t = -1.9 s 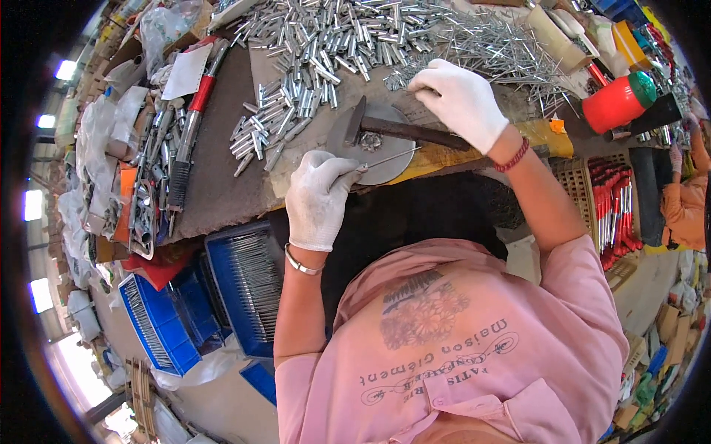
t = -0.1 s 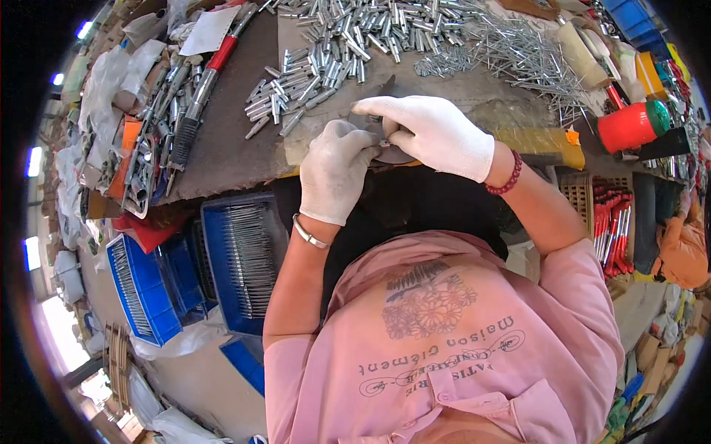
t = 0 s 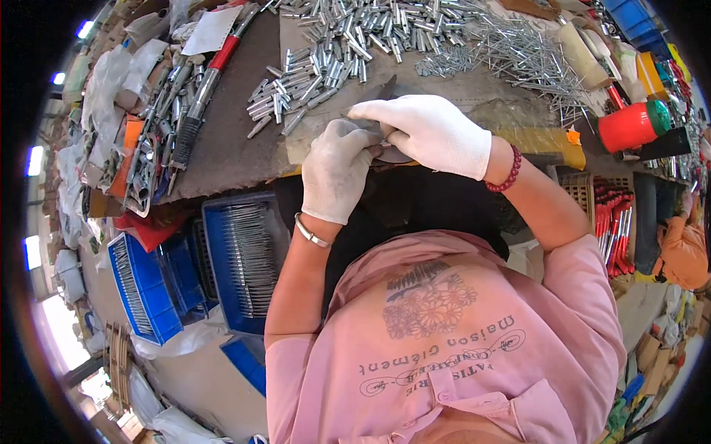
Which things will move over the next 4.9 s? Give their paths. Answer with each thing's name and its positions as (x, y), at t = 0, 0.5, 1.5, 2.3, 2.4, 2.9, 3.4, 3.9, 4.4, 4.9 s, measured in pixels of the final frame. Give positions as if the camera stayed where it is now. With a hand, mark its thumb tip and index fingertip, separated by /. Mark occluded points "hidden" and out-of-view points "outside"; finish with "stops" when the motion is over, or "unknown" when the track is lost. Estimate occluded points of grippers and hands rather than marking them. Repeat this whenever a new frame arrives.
hammer with dark handle: (388, 89) (415, 107) stops
metal sleeve with thin rod attached: (384, 144) (396, 142) (392, 152) (330, 185) (295, 207) (262, 288) hidden hidden hidden hidden
short silver metal sleeve: hidden hidden hidden hidden hidden hidden hidden (285, 112) (370, 142) (376, 137)
thin metal rod: hidden hidden hidden hidden hidden hidden hidden hidden (484, 92) (400, 135)
left hand: (375, 148)/(376, 139) (376, 147)/(374, 141) (373, 153)/(372, 141) (326, 191)/(304, 170) (289, 211)/(271, 198) (253, 287)/(244, 290) (217, 226)/(211, 226) (292, 127)/(287, 108) (363, 147)/(366, 136) (374, 141)/(372, 132)
right hand: (388, 135)/(352, 112) (441, 123)/(427, 97) (430, 165)/(431, 154) (418, 170)/(401, 144) (433, 145)/(417, 120) (432, 135)/(417, 117) (428, 152)/(411, 140) (512, 118)/(511, 113) (494, 96)/(495, 96) (413, 133)/(415, 132)

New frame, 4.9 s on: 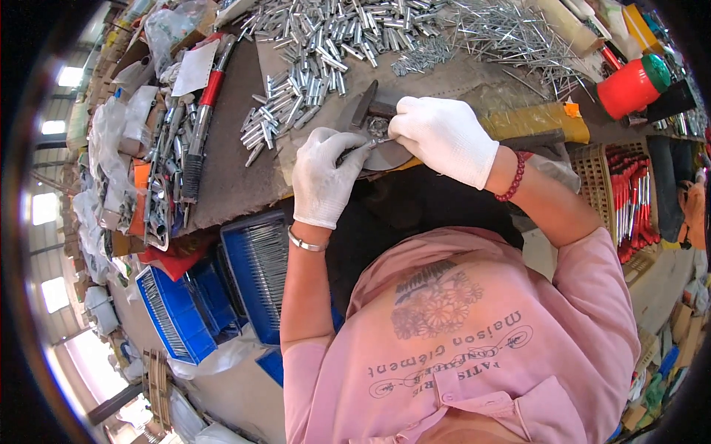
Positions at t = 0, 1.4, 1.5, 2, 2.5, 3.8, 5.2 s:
hammer with dark handle: (384, 109) (384, 109) (384, 109) (384, 109) (384, 109) (402, 108) (406, 103)
short silver metal sleeve: (366, 145) (370, 154) (372, 152) (371, 151) (370, 151) (370, 154) (280, 300)
thin metal rod: (388, 140) (403, 140) (404, 139) hidden hidden (397, 145) hidden
left hand: (364, 149)/(360, 142) (366, 158)/(361, 152) (366, 159)/(361, 153) (366, 157)/(360, 153) (367, 155)/(360, 151) (369, 160)/(362, 150) (284, 297)/(277, 301)
right hand: (400, 135)/(403, 134) (418, 83)/(418, 79) (411, 90)/(410, 86) (379, 140)/(377, 134) (375, 142)/(375, 138) (424, 130)/(414, 114) (423, 135)/(408, 117)

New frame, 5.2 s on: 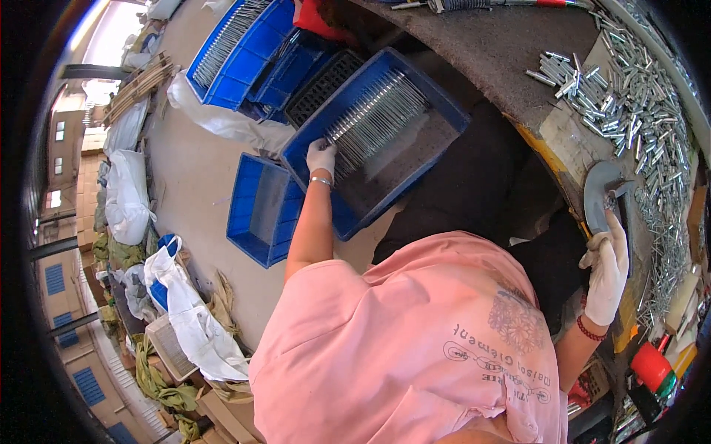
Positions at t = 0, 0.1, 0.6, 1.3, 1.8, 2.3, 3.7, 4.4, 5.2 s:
short silver metal sleeve: hidden hidden hidden (589, 157) (586, 198) stops
thin metal rod: hidden hidden hidden (642, 280) (616, 233) (592, 213) (595, 216) (595, 216) hidden
left hand: (335, 146)/(323, 141) (322, 146)/(312, 141) (409, 70)/(405, 62) (584, 159)/(587, 153) (581, 195)/(585, 191) (577, 191)/(582, 187) (572, 193)/(576, 189) (573, 193)/(578, 188) (577, 194)/(583, 190)
right hand: (607, 238)/(607, 212) (607, 235)/(605, 209) (598, 244)/(593, 218) (638, 289)/(640, 288) (619, 239)/(619, 233) (602, 228)/(603, 233) (632, 204)/(633, 202) (639, 216)/(641, 210) (601, 197)/(608, 170)

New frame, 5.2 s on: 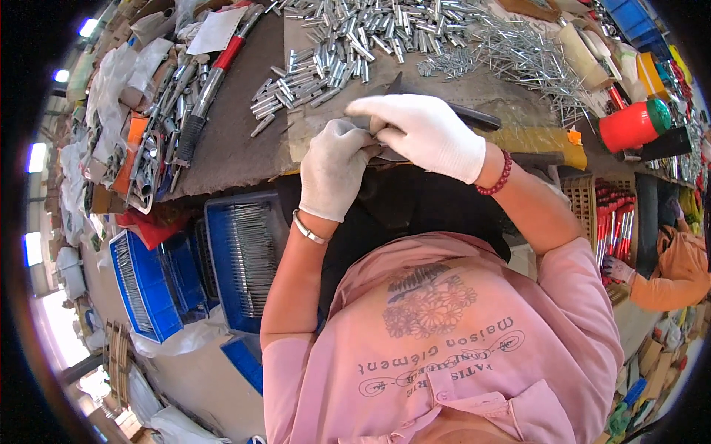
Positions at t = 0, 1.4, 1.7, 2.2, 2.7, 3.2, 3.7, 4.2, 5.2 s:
hammer with dark handle: (458, 111) (409, 144) (428, 110) (444, 109) (415, 109) stops
short silver metal sleeve: (377, 143) (376, 142) (378, 145) (378, 147) (379, 148) (384, 145) (301, 172) (254, 294) hidden
thin metal rod: hidden (415, 126) (414, 138) (414, 138) (412, 141) (405, 178) (336, 209) (274, 293) hidden
left hand: (374, 148)/(372, 141) (372, 148)/(371, 139) (371, 150)/(369, 141) (373, 153)/(368, 145) (372, 154)/(367, 144) (371, 168)/(357, 140) (313, 192)/(287, 174) (260, 291)/(250, 296) (262, 129)/(255, 129)
right hand: (385, 127)/(358, 108) (443, 160)/(424, 136) (450, 136)/(434, 101) (462, 146)/(446, 114) (440, 132)/(429, 109) (415, 200)/(407, 195) (424, 165)/(409, 135) (434, 137)/(420, 113) (456, 164)/(454, 153)

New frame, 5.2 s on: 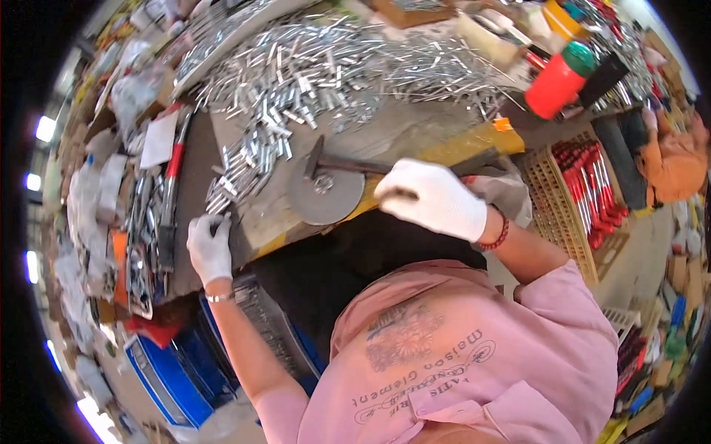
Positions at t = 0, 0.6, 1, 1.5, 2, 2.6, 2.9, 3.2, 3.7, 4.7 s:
short silver metal sleeve: (217, 223) (315, 204) (318, 206) (320, 207) stops
thin metal rod: hidden (412, 113) (338, 197) (336, 198) (351, 190) (350, 189) (350, 191) stops
left hand: (225, 220)/(219, 222) (319, 208)/(314, 203) (317, 211)/(312, 206) stops
right hand: (390, 204)/(386, 194) (421, 111)/(424, 110) (354, 189)/(355, 189) (351, 189)/(352, 190) (357, 152)/(355, 147) (344, 153)/(339, 148) (331, 195)/(331, 193) (332, 195)/(331, 192) (371, 161)/(354, 143) (366, 178)/(349, 165)

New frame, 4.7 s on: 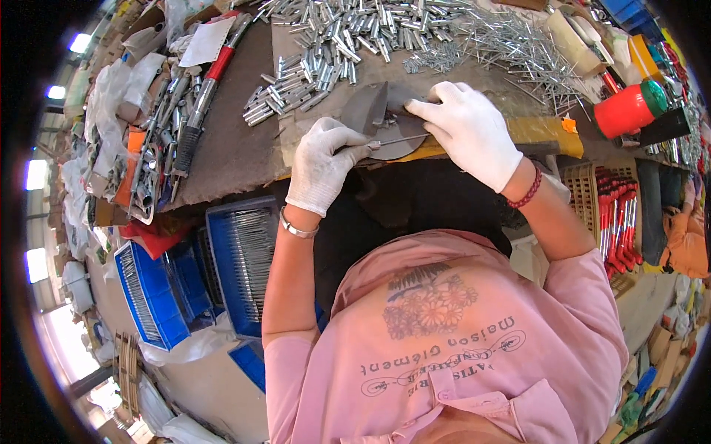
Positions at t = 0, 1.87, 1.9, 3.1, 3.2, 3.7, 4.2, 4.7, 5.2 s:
short silver metal sleeve: hidden hidden hidden (353, 134) (356, 136) (367, 137) stops
thin metal rod: hidden hidden hidden (508, 79) (509, 78) (401, 130) (396, 134) stops
left hand: (367, 150)/(363, 141) (238, 286)/(233, 287) (230, 282)/(225, 283) (350, 138)/(350, 130) (351, 138)/(350, 129) (366, 141)/(364, 132) stops
right hand: (427, 125)/(414, 106) (425, 141)/(409, 122) (422, 143)/(406, 125) (520, 85)/(515, 74) (520, 84)/(514, 70) (413, 126)/(411, 120) (426, 134)/(425, 133) (421, 132)/(419, 131) (420, 118)/(416, 113)

